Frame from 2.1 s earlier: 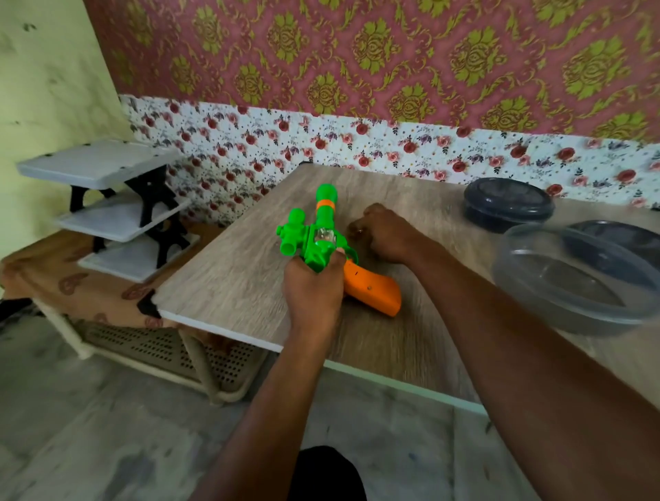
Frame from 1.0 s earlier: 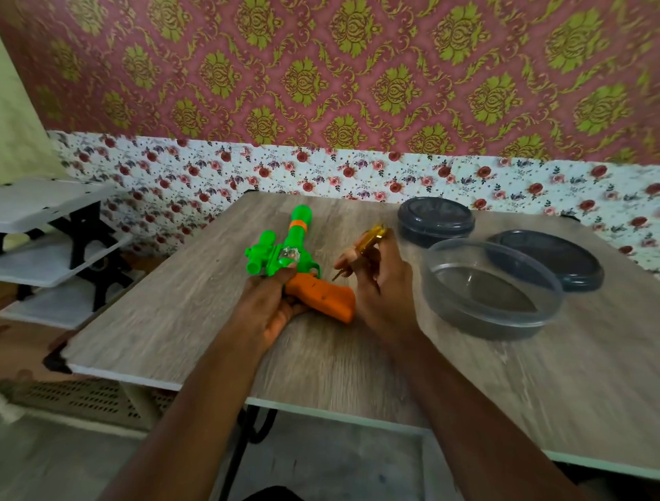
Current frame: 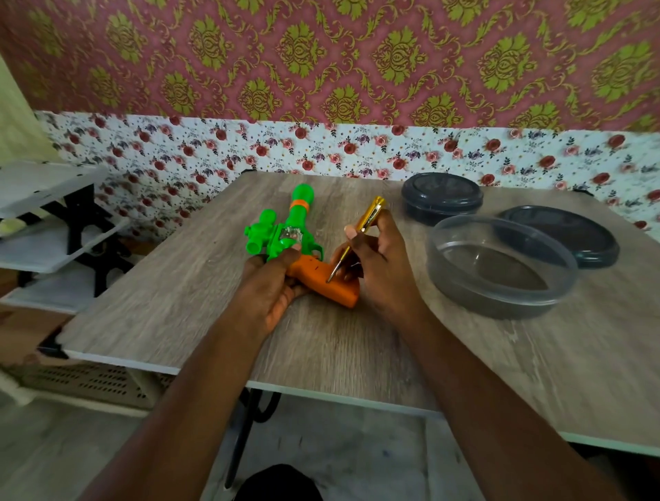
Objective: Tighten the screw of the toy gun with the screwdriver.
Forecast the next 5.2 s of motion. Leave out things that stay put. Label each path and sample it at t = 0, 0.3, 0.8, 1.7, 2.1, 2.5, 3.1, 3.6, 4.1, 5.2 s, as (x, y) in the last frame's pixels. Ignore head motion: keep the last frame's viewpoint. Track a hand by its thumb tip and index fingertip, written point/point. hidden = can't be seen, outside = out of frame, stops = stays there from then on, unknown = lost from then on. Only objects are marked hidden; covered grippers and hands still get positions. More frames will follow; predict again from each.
yellow screwdriver: (360, 232) (352, 230) (345, 232) stops
right hand: (347, 226)/(355, 227) (337, 239)/(342, 215) (350, 229)/(354, 190) (347, 220)/(344, 197) (352, 217)/(350, 191) (353, 217)/(351, 190) (345, 211)/(344, 192) (348, 210)/(341, 188) (346, 209)/(347, 191) (353, 207)/(347, 188)

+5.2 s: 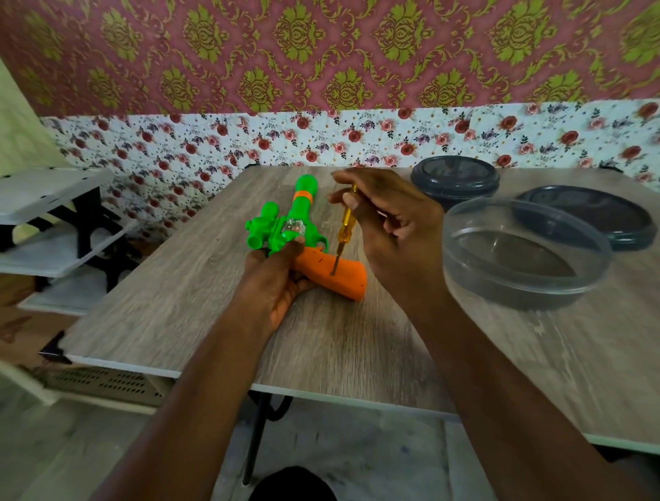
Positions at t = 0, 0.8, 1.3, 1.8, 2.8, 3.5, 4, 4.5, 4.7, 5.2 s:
yellow screwdriver: (345, 227) (339, 228) (342, 228) (332, 224) (340, 225) (336, 228) stops
right hand: (356, 195)/(348, 173) (342, 199)/(337, 174) (349, 196)/(337, 183) (332, 186)/(321, 169) (335, 196)/(331, 177) (334, 205)/(329, 174) (331, 202)/(330, 181) (342, 195)/(331, 181) (334, 205)/(328, 180) (335, 205)/(329, 169)

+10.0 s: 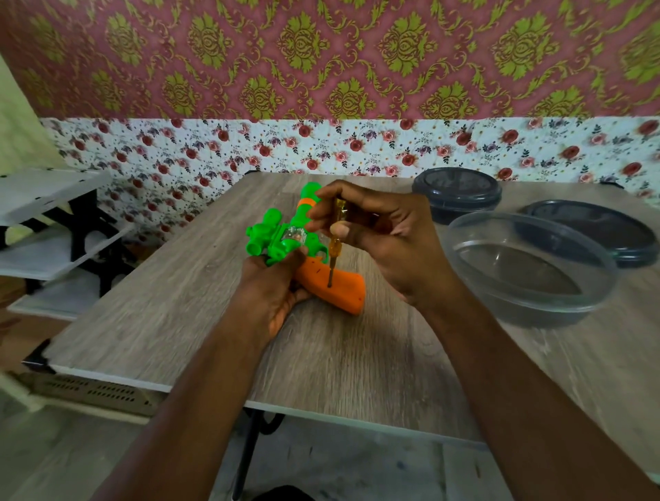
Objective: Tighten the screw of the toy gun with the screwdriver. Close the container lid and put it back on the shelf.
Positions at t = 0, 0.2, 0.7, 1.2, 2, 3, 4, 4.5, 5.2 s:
green and orange toy gun: (297, 244) (297, 243) (296, 243) (297, 244) (297, 244) (284, 246) stops
yellow screwdriver: (336, 242) (338, 243) (342, 238) (341, 238) (336, 242) hidden hidden (358, 261) (358, 261)
large clear plastic container: (529, 269) (529, 269) (529, 269) (529, 269) (529, 269) (529, 269) (529, 269) (516, 267) (486, 263)
large dark grey lid: (590, 231) (590, 231) (590, 231) (590, 231) (590, 231) (590, 231) (590, 231) (590, 231) (603, 246)
left hand: (305, 250)/(302, 238) (306, 249)/(303, 240) (306, 250)/(302, 240) (306, 249)/(301, 239) (305, 250)/(302, 239) (279, 245)/(265, 258) (344, 254)/(342, 233) (512, 311)/(478, 256) (471, 296)/(457, 257)
right hand: (338, 230)/(326, 192) (335, 226)/(329, 196) (352, 217)/(335, 188) (351, 215)/(339, 186) (342, 218)/(331, 194) (372, 245)/(343, 239) (440, 246)/(420, 229) outside/(644, 231) (579, 271)/(586, 261)

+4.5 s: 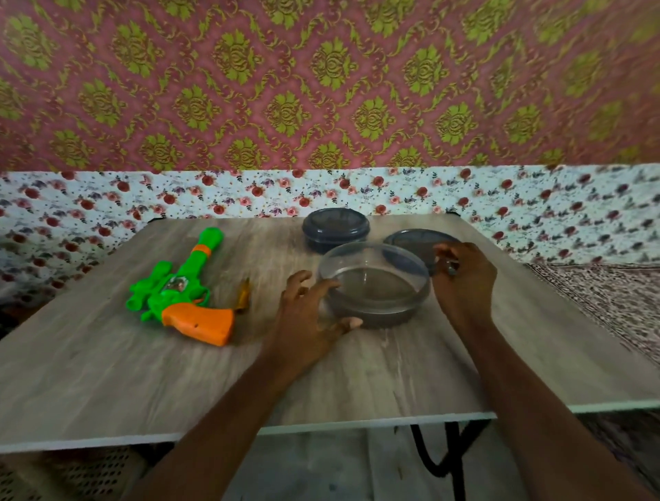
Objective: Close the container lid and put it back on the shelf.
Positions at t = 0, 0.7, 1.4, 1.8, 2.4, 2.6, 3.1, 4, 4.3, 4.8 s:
large clear plastic container: (372, 284) (351, 284) (351, 283) (348, 283) (345, 282) (347, 282) (347, 305) (343, 305) (358, 304) (352, 309)
large dark grey lid: (423, 249) (427, 262) (434, 267) (434, 268) (437, 252) (413, 247) (364, 261) (362, 260) (361, 262) (351, 265)
left hand: (358, 318)/(337, 279) (332, 312)/(319, 282) (332, 311)/(318, 284) (330, 311)/(314, 283) (330, 309)/(311, 281) (328, 307)/(313, 280) (327, 305)/(304, 258) (329, 300)/(312, 262) (326, 286)/(311, 259) (318, 264)/(314, 258)
right hand: (444, 261)/(436, 251) (415, 282)/(421, 274) (404, 289)/(420, 278) (401, 279)/(415, 272) (423, 266)/(432, 248) (422, 254)/(426, 240) (354, 286)/(353, 263) (341, 295)/(350, 268) (387, 247)/(400, 243) (394, 259)/(393, 275)

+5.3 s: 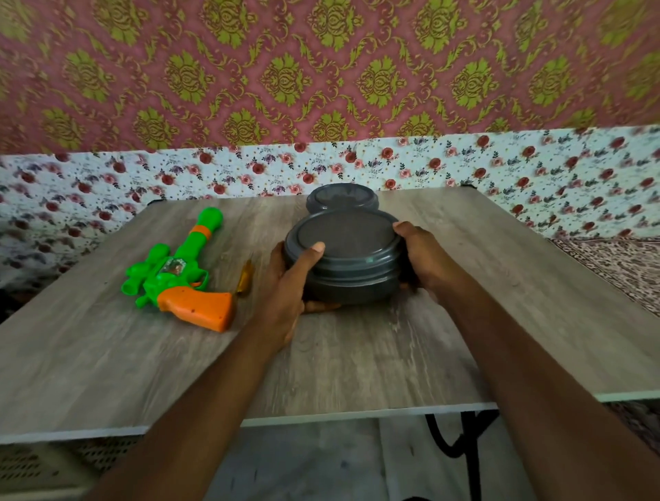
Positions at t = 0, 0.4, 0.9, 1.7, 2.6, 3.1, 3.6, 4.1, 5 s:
yellow screwdriver: (245, 278) (245, 278) (245, 278) (245, 278) (259, 260) (266, 250) hidden hidden hidden
large clear plastic container: (348, 286) (348, 289) (363, 306) (371, 316) (367, 304) (360, 306) (356, 298) (310, 274) (265, 129)
large dark grey lid: (345, 238) (345, 239) (361, 248) (369, 259) (365, 251) (359, 255) (355, 247) (312, 225) (267, 93)
small dark lidded container: (341, 198) (341, 198) (341, 198) (341, 198) (341, 198) (341, 198) (341, 198) (341, 198) (363, 140)
left hand: (320, 244)/(307, 235) (321, 250)/(311, 235) (321, 265)/(324, 237) (324, 265)/(327, 246) (276, 232)/(276, 236) (260, 257)/(250, 245) (317, 228)/(307, 249) (282, 196)/(271, 215) (220, 70)/(225, 101)
right hand: (396, 220)/(386, 239) (398, 228)/(389, 243) (402, 222)/(383, 233) (406, 235)/(391, 243) (406, 228)/(391, 233) (400, 233)/(394, 243) (397, 227)/(384, 234) (375, 196)/(386, 213) (378, 138)/(388, 155)

